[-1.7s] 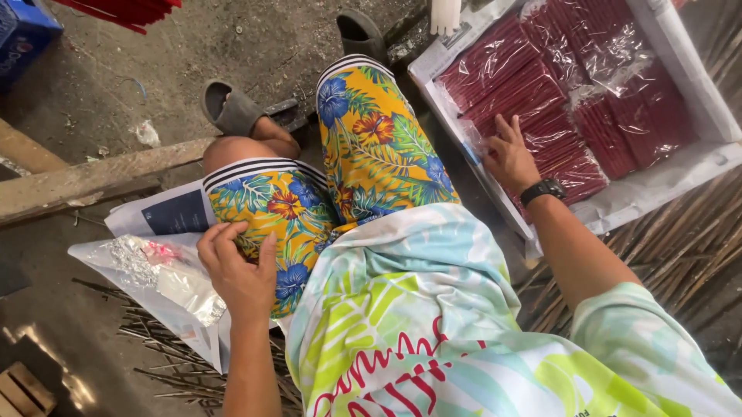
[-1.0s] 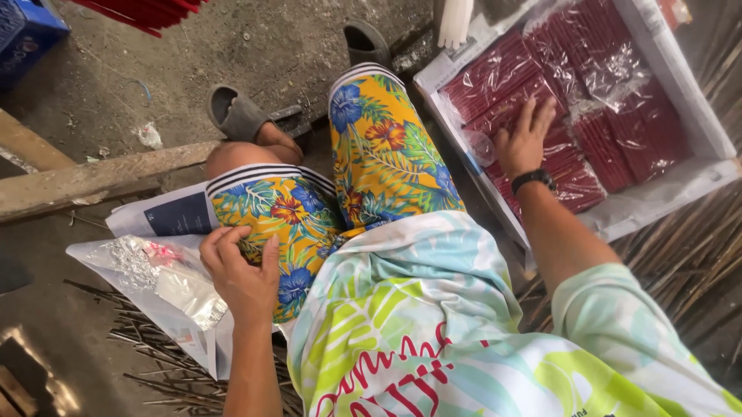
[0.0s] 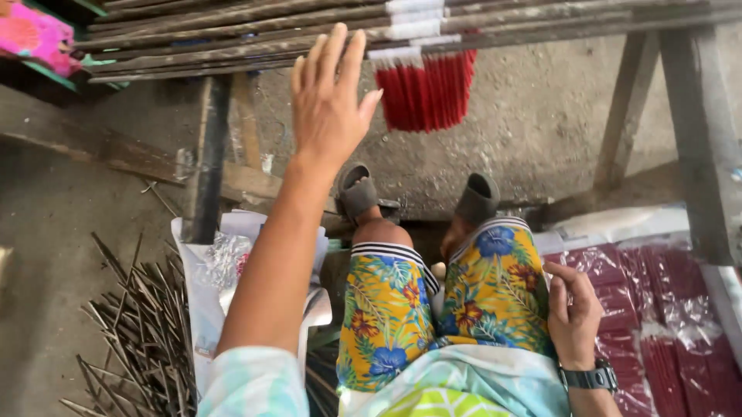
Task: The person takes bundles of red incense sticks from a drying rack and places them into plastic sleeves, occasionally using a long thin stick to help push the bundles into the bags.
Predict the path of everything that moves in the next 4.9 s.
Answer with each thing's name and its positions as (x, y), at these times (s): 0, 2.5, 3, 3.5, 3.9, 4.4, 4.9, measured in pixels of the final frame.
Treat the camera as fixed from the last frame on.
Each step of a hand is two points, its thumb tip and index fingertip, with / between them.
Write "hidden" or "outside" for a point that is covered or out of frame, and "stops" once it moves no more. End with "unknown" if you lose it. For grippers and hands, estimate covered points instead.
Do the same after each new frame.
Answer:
clear plastic sleeve: hidden (158, 293) (140, 302) (238, 317) (341, 335) (363, 294) (407, 388)
left hand: (378, 97)/(360, 40) (144, 309)/(137, 311) (131, 314)/(123, 324) (224, 331)/(239, 307) (301, 316)/(308, 288) (276, 288)/(262, 268) (425, 377)/(431, 315)

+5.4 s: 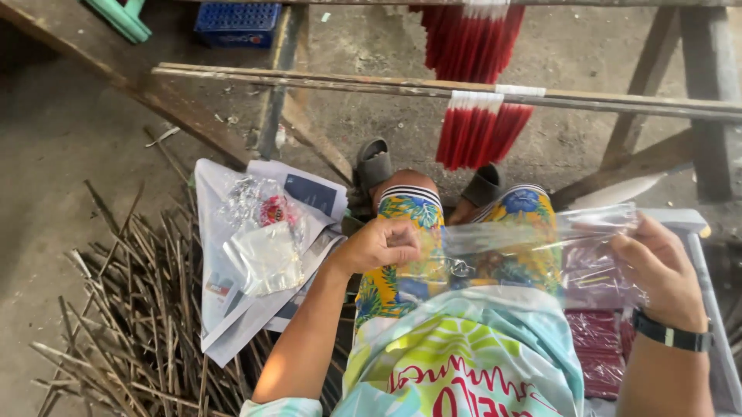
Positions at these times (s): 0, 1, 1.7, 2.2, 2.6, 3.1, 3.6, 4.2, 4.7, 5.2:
clear plastic sleeve: (527, 253) (452, 207) (477, 209) (471, 237) (470, 241) (476, 241) (463, 257) (462, 251) (460, 245) (460, 227)
bundle of red incense sticks: (466, 133) (466, 133) (466, 133) (468, 129) (483, 137) (480, 157) (485, 178) (483, 173) (472, 164) (472, 158)
long thin wooden stick: (452, 95) (452, 95) (452, 95) (452, 95) (482, 98) (490, 101) (476, 99) (469, 101) stops
left hand: (421, 256)/(413, 257) (465, 237)/(464, 240) (442, 143)/(434, 136) (456, 104)/(447, 110) (510, 107)/(514, 87) (519, 142)/(522, 131) (505, 194)/(511, 177) (510, 191)/(505, 170) (497, 178)/(486, 160) (461, 175)/(468, 175)
right hand: (616, 240)/(606, 233) (462, 258)/(482, 242) (515, 234)/(515, 228) (492, 239)/(490, 241) (490, 241)/(487, 241) (494, 243)/(494, 242) (466, 222)/(464, 224) (476, 209)/(473, 208) (484, 216)/(484, 219) (492, 192)/(488, 192)

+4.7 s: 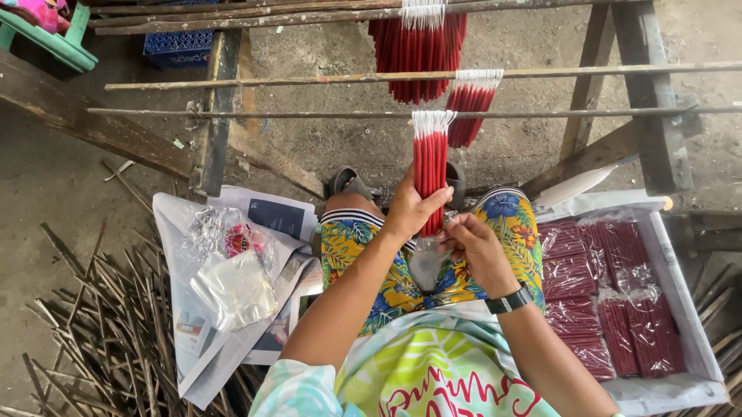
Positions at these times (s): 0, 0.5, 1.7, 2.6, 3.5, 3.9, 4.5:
clear plastic sleeve: (429, 255) (426, 237) (422, 210) (441, 172) (435, 186) (441, 193) (440, 194)
bundle of red incense sticks: (430, 174) (430, 166) (430, 159) (442, 148) stops
bundle of red incense sticks: (470, 107) (470, 107) (470, 107) (470, 107) (387, 148) (398, 176) (396, 143)
long thin wooden stick: (417, 76) (417, 76) (417, 76) (417, 76) (360, 94) (348, 102) (345, 83)
left hand: (454, 188)/(441, 170) (418, 188)/(427, 185) (405, 178)/(408, 172) (432, 121)/(425, 96) (411, 143)/(410, 150) (412, 189)/(428, 167) (416, 126)/(401, 126)
right hand: (449, 223)/(449, 226) (455, 198)/(451, 198) (456, 189)/(442, 183) (445, 195)/(444, 196) (440, 196)/(443, 196) (442, 204)/(445, 203) (438, 218)/(435, 206)

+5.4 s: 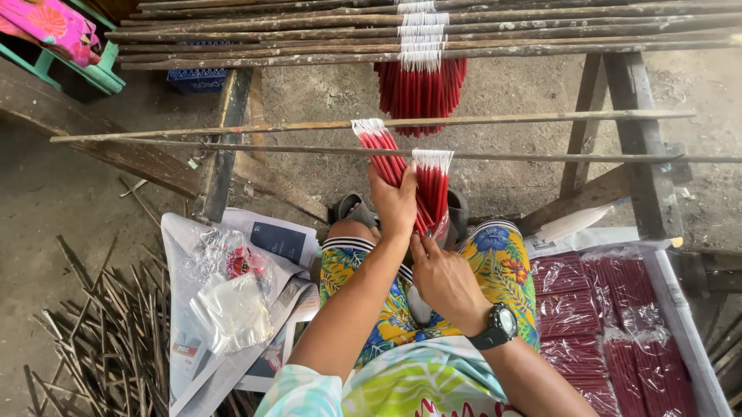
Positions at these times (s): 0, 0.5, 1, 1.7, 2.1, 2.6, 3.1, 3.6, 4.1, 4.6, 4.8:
clear plastic sleeve: (434, 232) (431, 232) (439, 227) (441, 230) (439, 233) (433, 239) (427, 245) (426, 242) (411, 202) (416, 188) (433, 210)
bundle of red incense sticks: (431, 191) (428, 188) (435, 187) (440, 186) (439, 186) (436, 182) (436, 188) (435, 189) (420, 194) (433, 176) (447, 206)
bundle of red incense sticks: (394, 174) (399, 187) (406, 185) (416, 183) (415, 185) (409, 176) (408, 172) (407, 176) (405, 186) (421, 169) (428, 183)
long thin wooden stick: (423, 153) (423, 153) (423, 153) (423, 153) (423, 153) (423, 153) (423, 153) (423, 153) (423, 153) (425, 128) (415, 179)
long thin wooden stick: (371, 123) (378, 133) (383, 135) (395, 135) (394, 138) (394, 138) (394, 138) (394, 138) (394, 138) (382, 121) (355, 172)
left hand: (414, 167)/(390, 160) (417, 179)/(401, 172) (428, 214)/(408, 192) (435, 216)/(417, 214) (437, 222)/(414, 211) (445, 217)/(444, 214) (431, 203)/(434, 202) (422, 223)/(425, 220) (364, 206)/(358, 203) (349, 137)/(343, 131) (337, 202)/(330, 178)
right hand: (416, 267)/(413, 237) (419, 272)/(415, 243) (423, 268)/(425, 248) (422, 271)/(419, 245) (420, 264)/(418, 243) (422, 270)/(424, 257) (428, 268)/(421, 247) (429, 262)/(421, 247) (418, 193)/(408, 182) (457, 171)/(446, 165) (487, 232)/(474, 229)

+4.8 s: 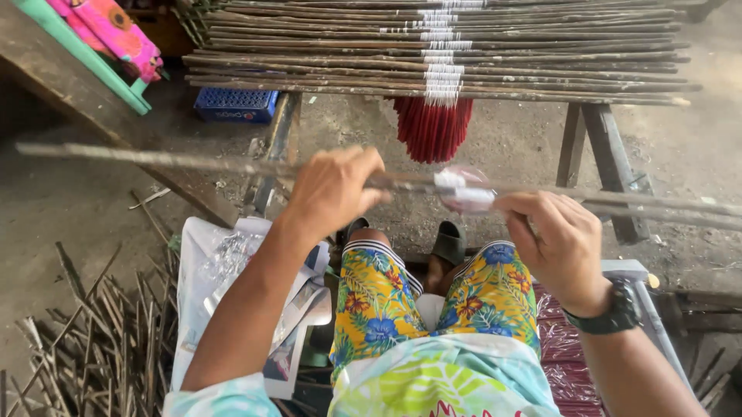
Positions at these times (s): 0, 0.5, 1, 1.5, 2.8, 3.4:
clear plastic sleeve: (466, 191) (463, 353) (455, 357) (449, 361) (459, 344) (464, 346)
bundle of red incense sticks: (473, 195) (480, 355) (465, 356) (452, 357) (458, 336) (464, 336)
bundle of red incense sticks: (452, 185) (454, 350) (445, 354) (437, 358) (445, 344) (449, 340)
long thin wooden stick: (435, 190) (430, 347) (386, 355) (425, 338) (431, 329) (406, 319)
long thin wooden stick: (388, 177) (395, 343) (324, 351) (192, 332) hidden hidden
left hand: (377, 195)/(374, 174) (384, 367)/(368, 340) (363, 361)/(345, 358) (132, 310)/(123, 353) unknown
right hand: (508, 208)/(498, 205) (503, 357)/(484, 328) (424, 361)/(425, 348) (470, 344)/(471, 331) (462, 312)/(465, 309) (479, 315)/(466, 316)

